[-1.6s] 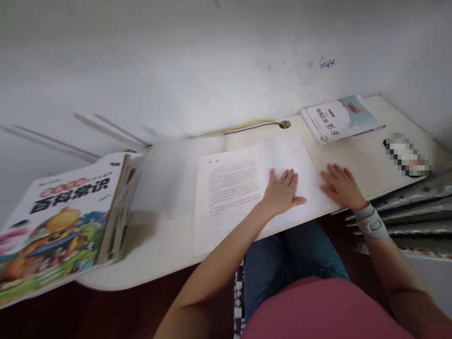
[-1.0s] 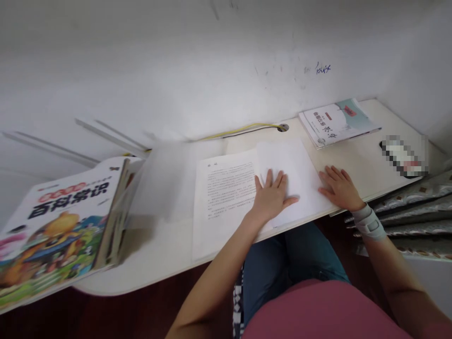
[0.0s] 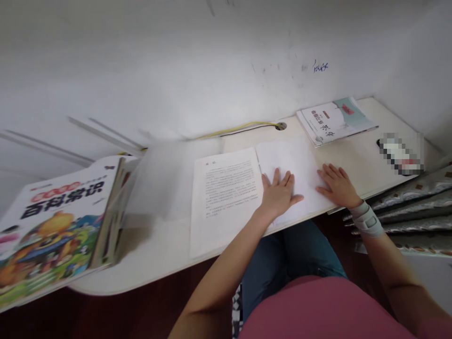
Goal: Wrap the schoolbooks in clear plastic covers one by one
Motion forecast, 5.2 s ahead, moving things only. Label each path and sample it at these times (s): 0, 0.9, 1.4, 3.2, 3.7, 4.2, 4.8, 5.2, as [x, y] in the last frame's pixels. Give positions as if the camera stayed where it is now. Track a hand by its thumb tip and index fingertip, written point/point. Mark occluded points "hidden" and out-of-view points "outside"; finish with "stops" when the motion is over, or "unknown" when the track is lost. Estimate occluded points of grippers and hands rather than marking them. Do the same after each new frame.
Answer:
pink history atlas schoolbook: [261, 189] [263, 189] [263, 189] hidden [293, 178] [296, 176] [292, 180] [292, 179]
clear plastic book cover: [270, 188] [272, 187] [272, 187] [239, 192] [223, 201] [239, 196] stops

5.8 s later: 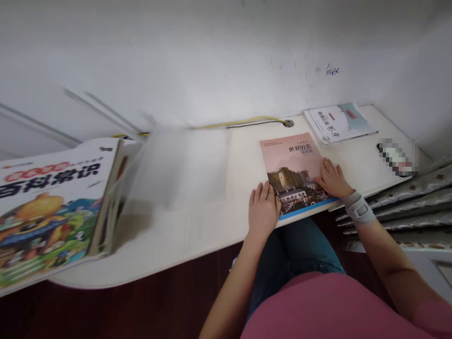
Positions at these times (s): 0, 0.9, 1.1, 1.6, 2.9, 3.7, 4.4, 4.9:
pink history atlas schoolbook: [298, 174] [290, 177] [297, 176] [298, 177] [281, 174] [278, 174] [274, 175] [278, 173]
clear plastic book cover: [246, 189] [241, 191] [240, 191] [248, 192] [230, 194] [228, 194] [227, 192] [225, 195]
right hand: [314, 177]/[319, 162] [257, 209]/[245, 181] [245, 195]/[239, 178] [265, 168]/[256, 152] [245, 224]/[240, 206] [236, 247]/[235, 219] [248, 223]/[236, 205] [251, 214]/[244, 193]

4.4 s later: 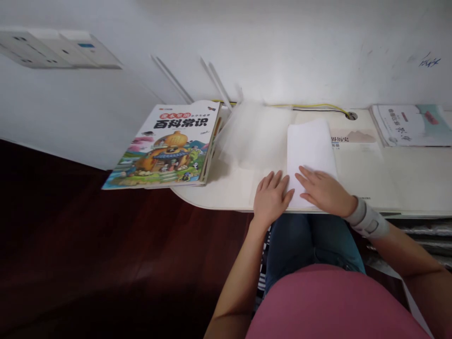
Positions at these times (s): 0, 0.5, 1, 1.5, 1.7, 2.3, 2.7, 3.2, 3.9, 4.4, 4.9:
pink history atlas schoolbook: [335, 160] [334, 161] [333, 168] [331, 170] [330, 170] [329, 170] [332, 165] [330, 163] [326, 163] [324, 163] [323, 164]
clear plastic book cover: [286, 165] [286, 166] [285, 167] [283, 167] [283, 165] [283, 163] [285, 165] [295, 165] stops
left hand: [291, 191]/[287, 176] [282, 185]/[279, 170] [294, 195]/[293, 181] [292, 196]/[293, 182] [292, 196]/[293, 183] [291, 196]/[293, 183] [290, 195]/[291, 183] [312, 180]/[304, 168] [328, 181]/[312, 167] [319, 186]/[301, 171] [326, 183]/[315, 167]
right hand: [300, 196]/[293, 177] [300, 190]/[297, 170] [300, 164]/[295, 152] [290, 147]/[288, 133] [287, 142]/[286, 130] [285, 146]/[282, 135] [315, 170]/[307, 161] [344, 185]/[344, 170] stops

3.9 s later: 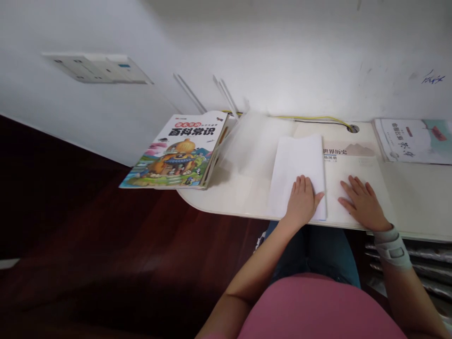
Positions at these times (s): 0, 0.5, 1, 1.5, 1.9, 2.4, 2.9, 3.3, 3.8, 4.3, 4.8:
pink history atlas schoolbook: [324, 175] [322, 175] [320, 176] [319, 177] [319, 177] [319, 176] [318, 177] [351, 172] [348, 182] [342, 188] [335, 186]
clear plastic book cover: [292, 176] [292, 175] [291, 175] [290, 177] [289, 176] [291, 175] [288, 176] [347, 171] [348, 182] [342, 188] [335, 186]
left hand: [323, 194]/[309, 178] [315, 199]/[299, 182] [321, 196]/[312, 179] [323, 207]/[301, 185] [316, 203]/[299, 183] [271, 192]/[266, 175] [252, 190]/[244, 175] [333, 197]/[331, 160] [335, 195]/[325, 174] [319, 169]/[314, 161] [306, 145]/[304, 139]
right hand: [341, 198]/[342, 183] [341, 199]/[342, 183] [342, 199]/[342, 182] [341, 199]/[342, 182] [342, 198]/[342, 181] [341, 198]/[341, 182] [302, 225]/[305, 196] [335, 213]/[327, 209] [405, 191]/[405, 183] [380, 163]/[378, 159] [367, 162]/[367, 148]

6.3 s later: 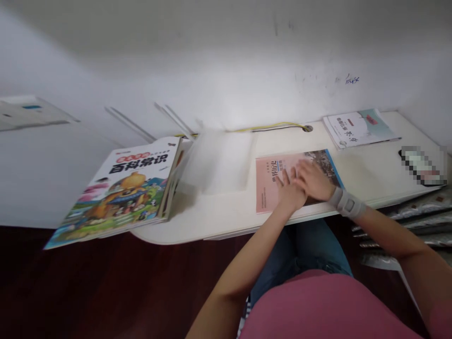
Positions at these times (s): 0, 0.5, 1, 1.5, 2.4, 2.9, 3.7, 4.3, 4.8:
left hand: [308, 188]/[301, 172] [290, 181]/[279, 170] [298, 170]/[288, 159] [278, 168]/[268, 160] [263, 159]/[261, 157] [259, 156]/[258, 159] [259, 157]/[257, 163] [275, 148]/[275, 145] [293, 152]/[291, 156]
right hand: [299, 178]/[295, 162] [322, 187]/[321, 173] [304, 180]/[303, 167] [316, 159]/[317, 151] [321, 153]/[319, 144] [328, 144]/[326, 142] [324, 141]/[331, 151] [325, 141]/[329, 150] [328, 142]/[330, 150]

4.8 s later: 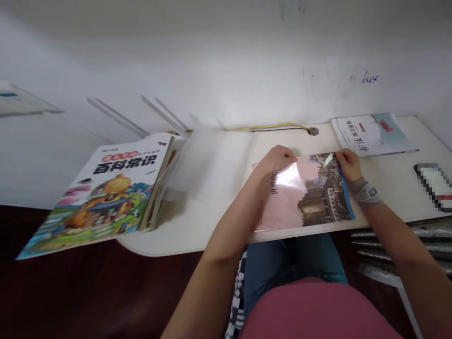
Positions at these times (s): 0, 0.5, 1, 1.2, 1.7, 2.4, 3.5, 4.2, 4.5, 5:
left hand: [295, 161]/[293, 165] [297, 163]/[295, 167] [285, 162]/[283, 165] [279, 166]/[277, 168] [277, 165]/[277, 167] [293, 163]/[295, 164] stops
right hand: [336, 152]/[338, 161] [300, 159]/[299, 162] [304, 160]/[301, 163] [303, 162]/[300, 164] [303, 163]/[300, 164] [301, 161]/[299, 164] [302, 160]/[299, 162] [297, 161]/[297, 162] [295, 161]/[295, 162] [308, 160]/[310, 162]

